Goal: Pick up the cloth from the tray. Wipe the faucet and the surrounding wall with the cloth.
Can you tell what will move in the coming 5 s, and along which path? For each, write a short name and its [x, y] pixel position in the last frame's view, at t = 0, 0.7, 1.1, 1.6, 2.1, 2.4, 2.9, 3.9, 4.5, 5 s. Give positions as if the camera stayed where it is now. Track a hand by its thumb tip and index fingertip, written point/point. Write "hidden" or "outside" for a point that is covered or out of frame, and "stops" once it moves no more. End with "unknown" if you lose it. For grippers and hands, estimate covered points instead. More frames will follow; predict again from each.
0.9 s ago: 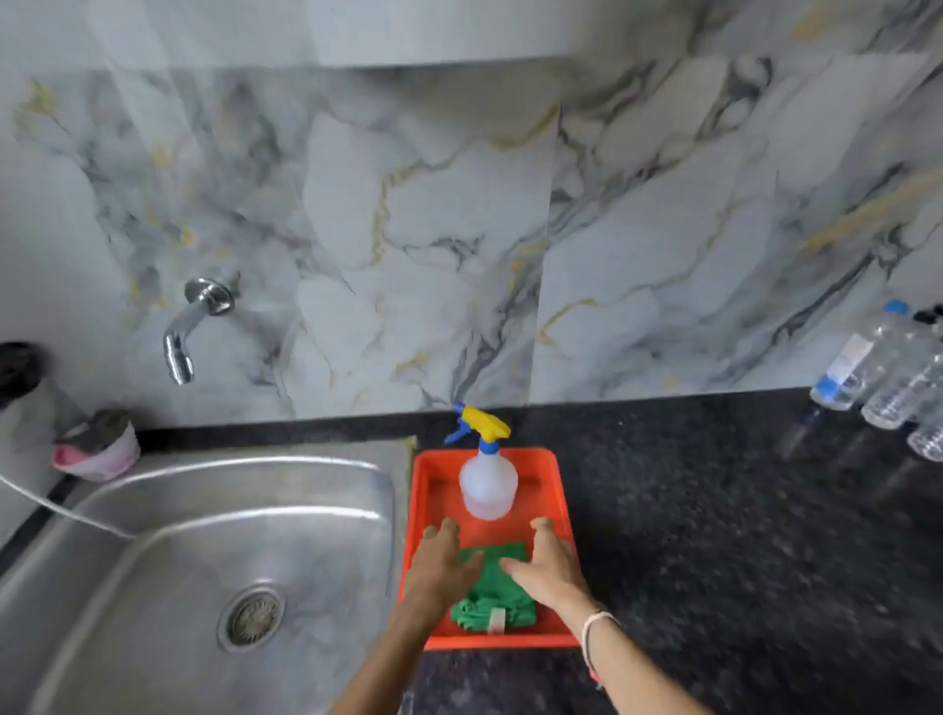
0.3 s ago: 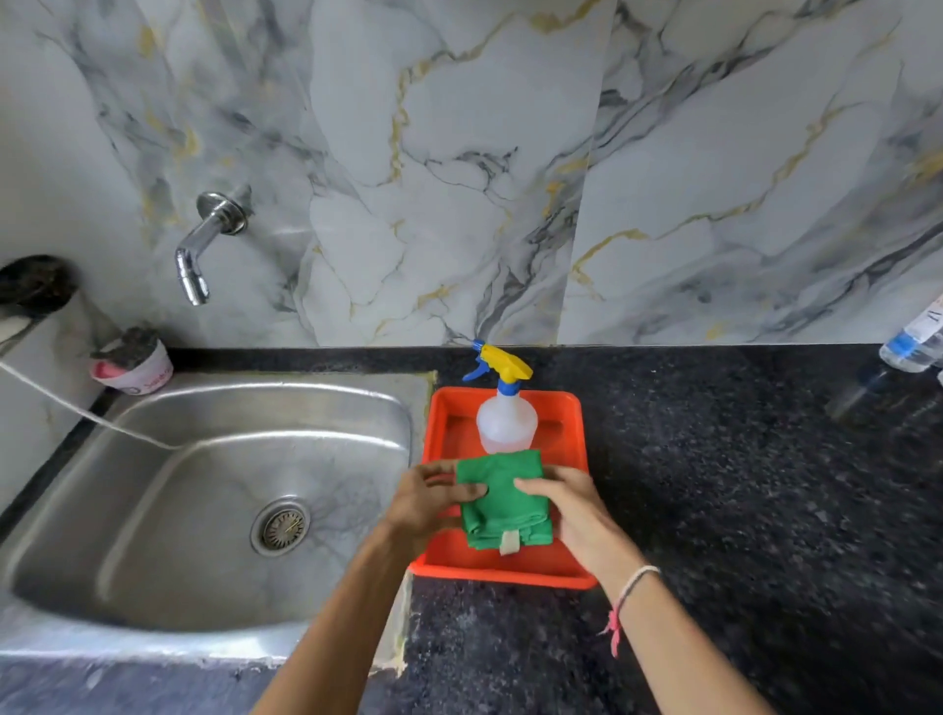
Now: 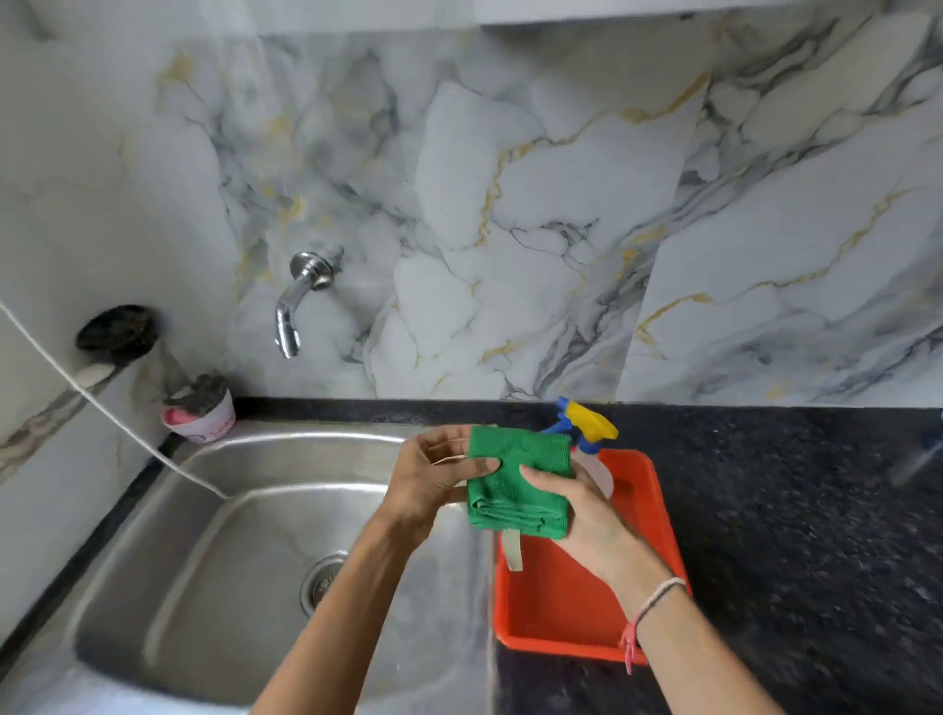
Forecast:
green cloth: [519, 481] [309, 238] [287, 276] [328, 298] [298, 314] [290, 304] [298, 275] [294, 268] [274, 309] [300, 370]
left hand: [493, 472]/[486, 444] [229, 186]/[213, 149] [253, 204]/[233, 157] stops
right hand: [519, 470]/[503, 451] [313, 258]/[315, 222] [310, 283]/[280, 280] [356, 324]/[324, 274] [324, 320]/[309, 320] [318, 307]/[300, 305] [309, 263]/[295, 263] [268, 301]/[293, 262] [283, 332]/[276, 286] [299, 393]/[303, 337]

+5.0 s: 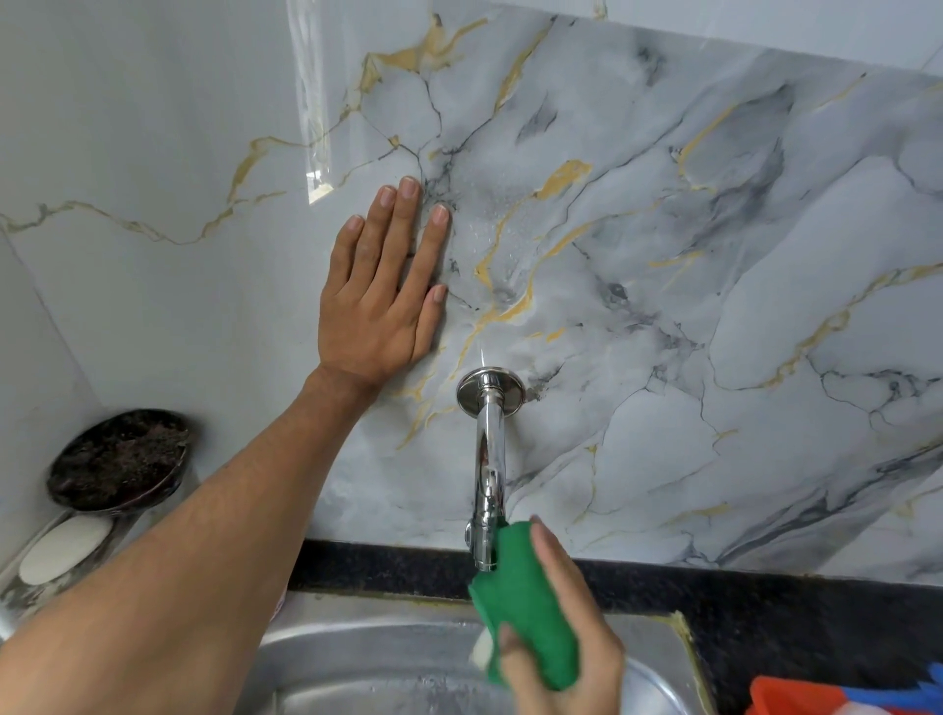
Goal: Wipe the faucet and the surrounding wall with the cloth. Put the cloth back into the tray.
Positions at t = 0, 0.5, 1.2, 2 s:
green cloth: [523, 604] [472, 455] [493, 582] outside
left hand: [431, 279]/[430, 202] [428, 282]/[428, 206] [425, 280]/[428, 201] outside
right hand: [504, 639]/[522, 533] [516, 415]/[455, 422] [507, 525]/[480, 549] outside

